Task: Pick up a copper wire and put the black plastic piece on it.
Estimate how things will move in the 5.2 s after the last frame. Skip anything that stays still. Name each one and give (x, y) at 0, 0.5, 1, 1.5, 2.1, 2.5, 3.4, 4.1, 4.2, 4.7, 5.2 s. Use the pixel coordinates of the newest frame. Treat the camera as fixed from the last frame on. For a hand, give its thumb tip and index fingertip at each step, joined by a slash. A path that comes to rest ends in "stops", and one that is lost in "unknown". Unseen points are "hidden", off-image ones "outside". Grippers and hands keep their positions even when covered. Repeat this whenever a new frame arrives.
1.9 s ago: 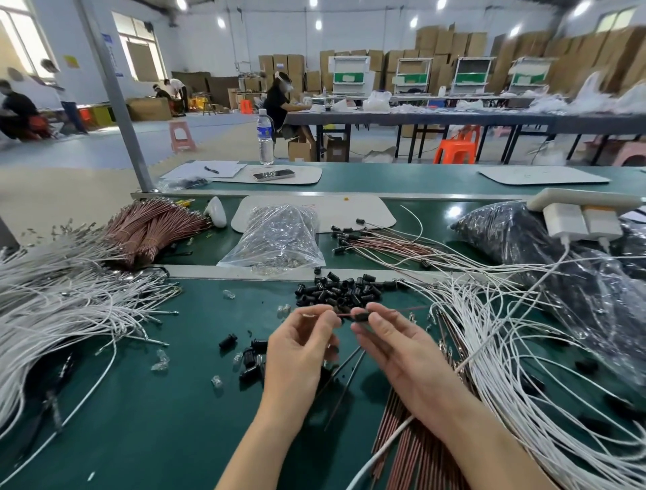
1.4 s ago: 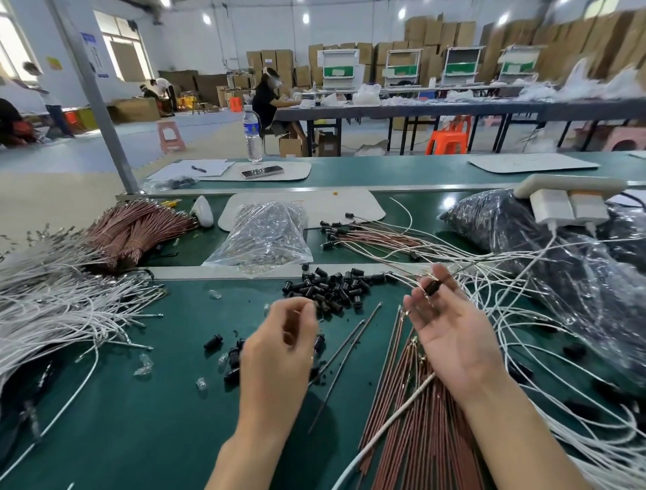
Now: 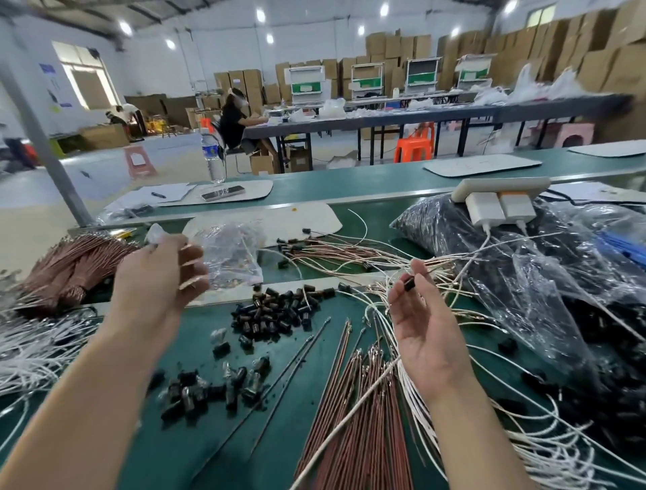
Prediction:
black plastic socket: (409, 284) (374, 298) (365, 301) (342, 315) (340, 309) (338, 313) (330, 316) (315, 324) (315, 324) (309, 327) (306, 328)
copper-brown wire: (466, 254) (425, 260) (415, 270) (384, 286) (372, 285) (367, 289) (357, 286) (344, 298) (343, 298) (341, 305) (342, 310)
white wire: (278, 253) (195, 357) (222, 364) (221, 360) (228, 367) (229, 368) (221, 367) (208, 381) (207, 381) (204, 384) (196, 379)
left hand: (183, 235)/(193, 242) (237, 329)/(219, 296) (310, 346)/(307, 342) (289, 334)/(309, 331) (308, 350)/(309, 347) (311, 354)/(310, 351) (307, 348)/(304, 347) (302, 349)/(291, 350) (302, 348)/(291, 350) (303, 354)/(286, 356) (298, 343)/(297, 333)
right hand: (411, 280)/(403, 265) (374, 293)/(367, 279) (368, 301)/(359, 284) (342, 310)/(333, 301) (345, 308)/(330, 299) (340, 312)/(327, 304) (333, 316)/(321, 305) (318, 323)/(309, 311) (317, 323)/(310, 310) (310, 324)/(305, 312) (315, 324)/(299, 320)

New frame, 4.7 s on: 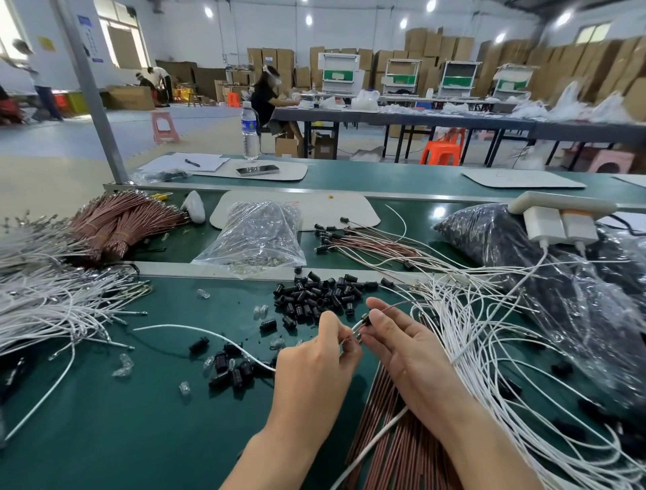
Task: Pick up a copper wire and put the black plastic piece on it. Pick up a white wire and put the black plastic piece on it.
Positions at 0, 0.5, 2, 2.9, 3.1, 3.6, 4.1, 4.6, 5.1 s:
black plastic socket: (367, 319) (365, 320) (351, 316) (282, 296) (275, 282) (348, 320) (367, 312) (365, 320) (379, 317)
copper-brown wire: (404, 302) (406, 308) (419, 315) (333, 301) (324, 285) (390, 323) (384, 317) (387, 322) (395, 315)
white wire: (255, 360) (256, 354) (277, 342) (401, 292) (398, 272) (422, 298) stops
left hand: (354, 345)/(341, 345) (362, 334)/(358, 324) (348, 321)/(349, 310) (274, 305)/(278, 293) (270, 289)/(282, 286) (344, 329)/(351, 309) (338, 314)/(345, 312) (347, 321)/(355, 321) (340, 316)/(351, 326)
right hand: (371, 317)/(363, 303) (376, 318)/(358, 310) (389, 303)/(382, 306) (537, 292)/(522, 295) (474, 284)/(451, 282) (360, 317)/(366, 320) (378, 313)/(380, 301) (361, 319)/(358, 310) (362, 324)/(368, 307)

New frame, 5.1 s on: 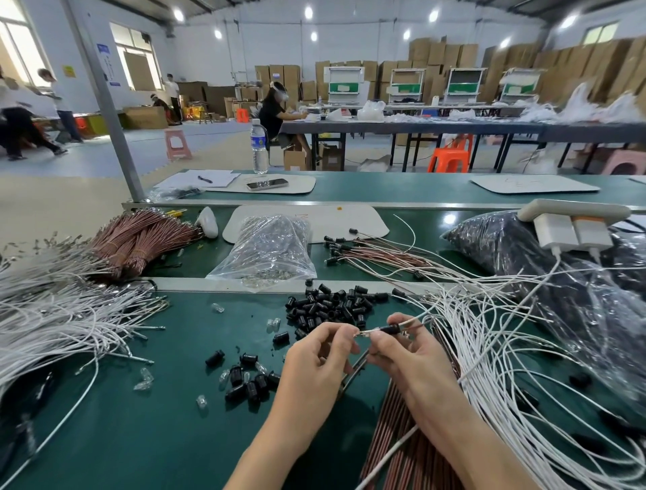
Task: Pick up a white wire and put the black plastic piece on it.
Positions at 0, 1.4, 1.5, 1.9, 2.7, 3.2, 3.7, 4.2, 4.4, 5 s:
black plastic socket: (391, 329) (386, 332) (386, 330) (387, 325) (388, 326) (388, 323) (410, 323) (416, 319) stops
copper-brown wire: (406, 327) (397, 326) (397, 324) (397, 321) (401, 320) (398, 318) (408, 324) (414, 321) (415, 322) (420, 322)
white wire: (429, 310) (419, 304) (419, 303) (420, 300) (420, 297) (418, 298) (437, 303) (445, 306) stops
small clear plastic insert: hidden hidden hidden hidden (271, 326) (271, 326) (271, 326) (304, 331) (319, 333) (365, 341)
left hand: (352, 329)/(362, 339) (363, 344)/(370, 347) (362, 342)/(369, 346) (361, 339)/(369, 344) (363, 342)/(369, 347) (358, 340)/(365, 347) (352, 332)/(358, 337) (268, 323)/(272, 320) (292, 314)/(301, 295) (363, 345)/(367, 330)
right hand: (373, 337)/(379, 319) (366, 337)/(371, 320) (367, 337)/(368, 319) (372, 336)/(370, 318) (369, 337)/(372, 319) (372, 332)/(371, 312) (370, 332)/(361, 326) (378, 330)/(368, 330) stops

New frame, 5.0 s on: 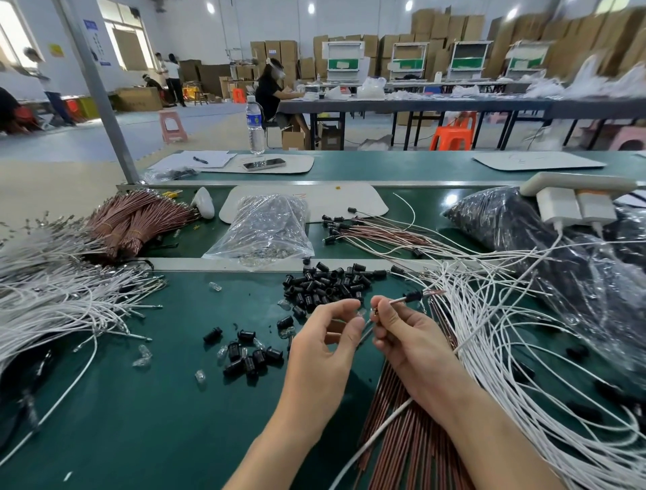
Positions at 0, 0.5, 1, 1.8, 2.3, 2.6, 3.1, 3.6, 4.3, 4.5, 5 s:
black plastic socket: (413, 296) (412, 297) (410, 295) (406, 297) (405, 298) (402, 299) (401, 305) (401, 298) (399, 299) (395, 299) (359, 309)
copper-brown wire: (417, 296) (415, 297) (413, 295) (409, 297) (408, 298) (405, 299) (403, 305) (404, 297) (402, 298) (398, 299) (390, 303)
white wire: (444, 283) (442, 283) (439, 281) (436, 281) (433, 282) (431, 281) (427, 284) (429, 274) (427, 275) (425, 277) (411, 271)
small clear plastic insert: (361, 314) (367, 320) (366, 318) (361, 318) (360, 319) (357, 320) (357, 321) (358, 319) (359, 323) (351, 316) (348, 315)
left hand: (360, 319)/(363, 304) (366, 324)/(374, 311) (363, 323)/(370, 312) (359, 322)/(364, 312) (355, 320)/(364, 310) (352, 320)/(362, 310) (351, 323)/(361, 314) (356, 324)/(358, 316) (359, 333)/(363, 322) (352, 325)/(355, 318) (351, 322)/(354, 315)
right hand: (377, 303)/(362, 302) (376, 304)/(362, 309) (373, 304)/(359, 305) (368, 307)/(355, 310) (368, 309)/(354, 315) (367, 309)/(354, 314) (365, 320)/(351, 324) (365, 312)/(357, 313) (361, 316)/(357, 313) (377, 297)/(355, 307) (369, 299)/(345, 309)

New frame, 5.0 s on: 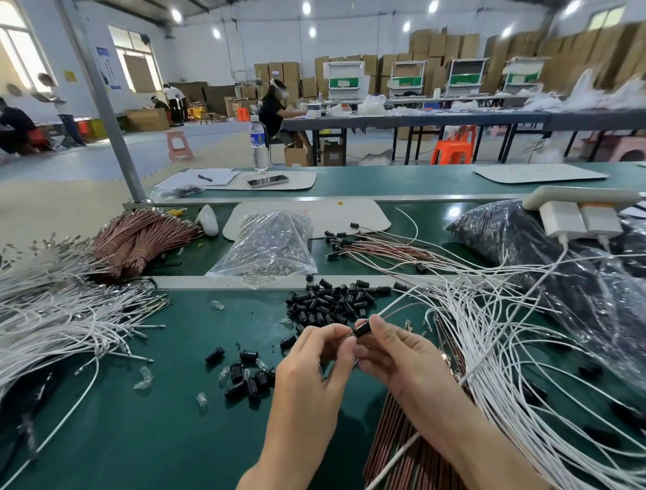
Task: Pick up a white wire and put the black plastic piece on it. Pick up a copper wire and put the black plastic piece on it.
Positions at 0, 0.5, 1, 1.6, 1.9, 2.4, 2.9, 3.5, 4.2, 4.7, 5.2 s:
black plastic socket: (362, 328) (358, 339) (338, 347) (319, 343) (314, 344) (247, 312) (236, 140) hidden hidden hidden hidden
copper-brown wire: (394, 322) (393, 327) (385, 334) (386, 333) (380, 336) (334, 313) (348, 125) hidden hidden hidden hidden
white wire: (414, 289) (419, 295) (420, 303) (418, 306) (415, 307) (399, 305) (410, 112) (472, 276) hidden hidden hidden
copper-brown wire: hidden hidden hidden hidden hidden (352, 337) (352, 337) (352, 337) (344, 353) (251, 355) (244, 317)
black plastic socket: hidden hidden hidden hidden hidden hidden hidden hidden hidden (377, 310) (377, 325)
left hand: (354, 342)/(357, 335) (351, 343)/(354, 327) (366, 347)/(359, 339) (339, 336)/(336, 344) (330, 338)/(328, 357) (258, 306)/(272, 320) (257, 133)/(261, 146) (356, 313)/(348, 318) (355, 316)/(353, 327) (272, 331)/(277, 327) (270, 318)/(274, 317)
right hand: (372, 318)/(348, 328) (364, 320)/(346, 335) (360, 331)/(348, 328) (357, 328)/(341, 335) (355, 334)/(337, 341) (390, 316)/(374, 304) (457, 107)/(441, 106) (421, 291)/(419, 272) (412, 358)/(396, 333) (359, 306)/(370, 300) (375, 332)/(368, 320)

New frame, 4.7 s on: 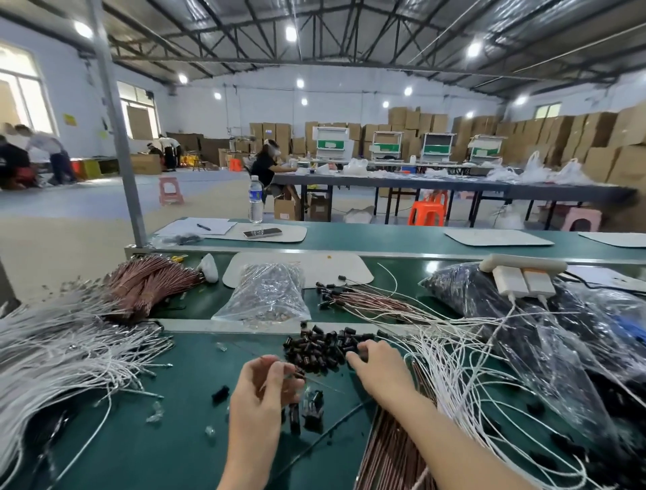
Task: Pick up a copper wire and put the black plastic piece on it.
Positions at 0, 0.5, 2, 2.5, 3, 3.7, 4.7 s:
copper-brown wire: (278, 376) (279, 345) (338, 363) (404, 368) (524, 354) (534, 352) (484, 356)
black plastic socket: (362, 354) (364, 364) (350, 375) (350, 370) (481, 333) (481, 333) (437, 339)
white wire: hidden hidden hidden hidden (448, 396) (445, 349) (296, 411)
left hand: (278, 367)/(281, 364) (279, 354)/(282, 354) (315, 374)/(321, 375) (324, 384)/(330, 385) (444, 372)/(429, 382) (429, 291)/(430, 307) (272, 320)/(275, 335)
right hand: (348, 349)/(356, 345) (362, 370)/(356, 360) (353, 382)/(343, 368) (355, 378)/(347, 360) (478, 340)/(485, 330) (478, 337)/(483, 329) (433, 347)/(435, 335)

